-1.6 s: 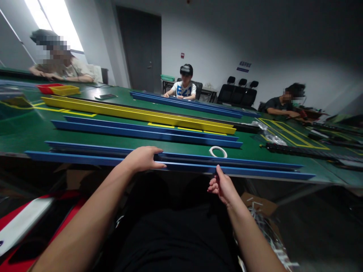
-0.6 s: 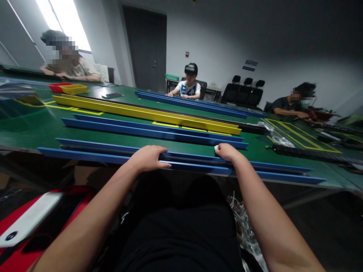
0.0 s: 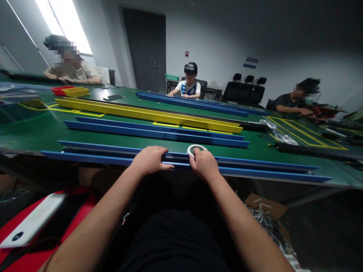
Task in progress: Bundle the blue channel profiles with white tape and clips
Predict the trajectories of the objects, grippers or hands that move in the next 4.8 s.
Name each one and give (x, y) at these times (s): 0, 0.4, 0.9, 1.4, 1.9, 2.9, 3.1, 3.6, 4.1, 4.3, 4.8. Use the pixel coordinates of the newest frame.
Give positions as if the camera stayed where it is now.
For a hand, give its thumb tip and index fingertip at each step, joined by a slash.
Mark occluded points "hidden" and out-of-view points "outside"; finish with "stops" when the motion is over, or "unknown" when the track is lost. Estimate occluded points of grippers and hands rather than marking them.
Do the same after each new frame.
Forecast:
blue channel profile: (184, 162) (204, 162) (208, 161) (217, 161) (243, 165) stops
white tape roll: (196, 150) (221, 150) (208, 147) (195, 147) (225, 149) (213, 147) stops
left hand: (173, 167)/(169, 153) (204, 164)/(194, 155) (173, 162)/(169, 147) (163, 160)/(157, 147) (197, 163)/(186, 153) (166, 147)/(161, 149) stops
right hand: (193, 156)/(195, 154) (219, 154)/(219, 156) (204, 148)/(205, 151) (192, 150)/(195, 152) (223, 152)/(224, 155) (208, 149)/(210, 153) stops

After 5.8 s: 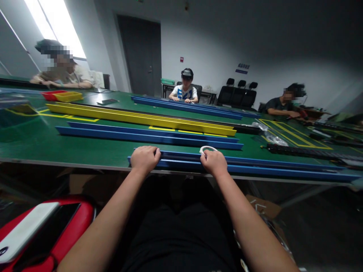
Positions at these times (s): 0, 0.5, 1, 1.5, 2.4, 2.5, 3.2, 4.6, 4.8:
blue channel profile: (239, 167) (254, 167) (259, 166) (254, 165) (250, 165) (251, 165) (251, 165) (256, 166) (257, 166)
white tape roll: (209, 151) (224, 152) (217, 148) (205, 148) (204, 152) (203, 152) (199, 152) (192, 146) (191, 146)
left hand: (160, 150)/(157, 153) (180, 152)/(176, 155) (187, 153)/(185, 155) (187, 153)/(186, 153) (197, 154)/(196, 151) (197, 154)/(197, 152) (189, 151)/(189, 152) (162, 155)/(160, 158) (161, 155)/(160, 157)
right hand: (203, 154)/(205, 157) (222, 156)/(222, 159) (216, 152)/(215, 154) (210, 153)/(207, 154) (211, 158)/(207, 159) (210, 158)/(207, 159) (202, 157)/(199, 155) (179, 167)/(183, 161) (179, 167)/(183, 161)

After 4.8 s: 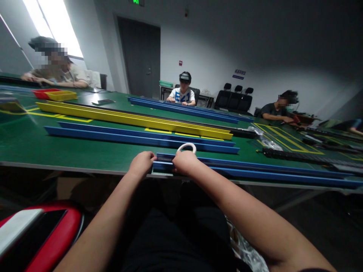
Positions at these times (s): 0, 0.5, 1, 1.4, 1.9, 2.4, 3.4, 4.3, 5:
blue channel profile: (252, 172) (253, 171) (254, 172) (255, 173) (254, 172) (252, 171) (251, 172) (247, 171) (230, 169)
white tape roll: (187, 150) (187, 150) (188, 150) (188, 151) (196, 152) (203, 157) (215, 161) hidden (221, 162)
left hand: (156, 158)/(155, 161) (157, 158)/(154, 161) (157, 159)/(154, 152) (160, 159)/(162, 159) (171, 161)/(169, 159) (169, 160)/(170, 158) (177, 161)/(179, 160) (182, 162)/(181, 161) (161, 159)/(160, 159)
right hand: (175, 171)/(178, 165) (174, 171)/(178, 164) (175, 170)/(178, 164) (174, 171)/(179, 164) (178, 164)/(181, 162) (194, 165)/(200, 162) (194, 165)/(196, 160) (192, 163)/(198, 159) (198, 163)/(202, 160)

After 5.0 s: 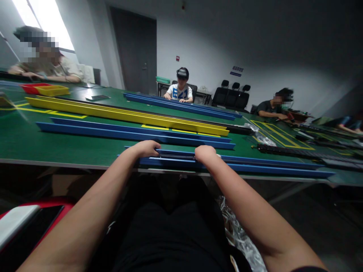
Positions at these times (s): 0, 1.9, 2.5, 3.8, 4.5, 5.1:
blue channel profile: (224, 162) (221, 164) (220, 163) (199, 161) stops
white tape roll: (216, 156) (213, 157) (211, 157) (197, 156) (209, 157) (209, 157)
left hand: (157, 155)/(157, 154) (182, 157)/(181, 155) (182, 157)/(182, 155) (159, 156)/(156, 155) (159, 155)/(157, 154) (179, 158)/(181, 155)
right hand: (194, 158)/(198, 155) (191, 159)/(195, 155) (206, 158)/(210, 158) (190, 159)/(194, 154) (193, 156)/(192, 156) (190, 157)/(192, 155)

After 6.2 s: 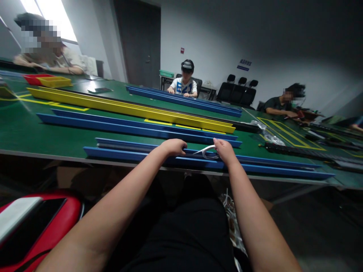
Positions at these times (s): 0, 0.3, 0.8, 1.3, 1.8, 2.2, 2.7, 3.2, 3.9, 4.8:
blue channel profile: (207, 161) (203, 161) (204, 160) (204, 160) (205, 160) (204, 160) (202, 160) (201, 160) (202, 160) (185, 159)
left hand: (185, 154)/(185, 151) (185, 155)/(185, 150) (186, 155)/(185, 150) (186, 156)/(185, 150) (187, 156)/(186, 151) (191, 156)/(190, 152) (195, 157)/(193, 153) (195, 156)/(192, 154) (195, 156)/(192, 154) (182, 155)/(177, 154)
right hand: (215, 139)/(216, 149) (217, 139)/(219, 149) (217, 140)/(219, 149) (217, 139)/(219, 149) (221, 140)/(223, 150) (224, 139)/(223, 149) (223, 139)/(222, 149) (223, 139)/(223, 149) (222, 139)/(223, 149) (204, 153)/(206, 153)

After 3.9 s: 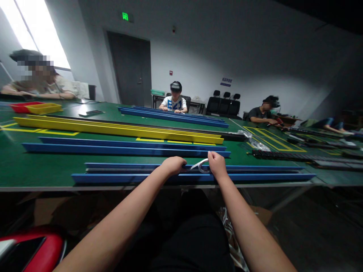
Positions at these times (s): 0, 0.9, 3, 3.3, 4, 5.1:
blue channel profile: (194, 174) (177, 175) (175, 174) (174, 174) (149, 175) (152, 175)
white tape roll: (205, 165) (199, 167) (214, 164) (215, 166) (198, 170) (209, 169)
left hand: (187, 171)/(184, 169) (174, 172)/(169, 170) (187, 172)/(187, 169) (188, 171)/(186, 170) (167, 172)/(163, 170) (176, 172)/(175, 169)
right hand: (210, 152)/(212, 161) (194, 168)/(197, 167) (197, 174)/(196, 171) (197, 175)/(195, 171) (189, 172)/(193, 170) (188, 174)/(189, 170)

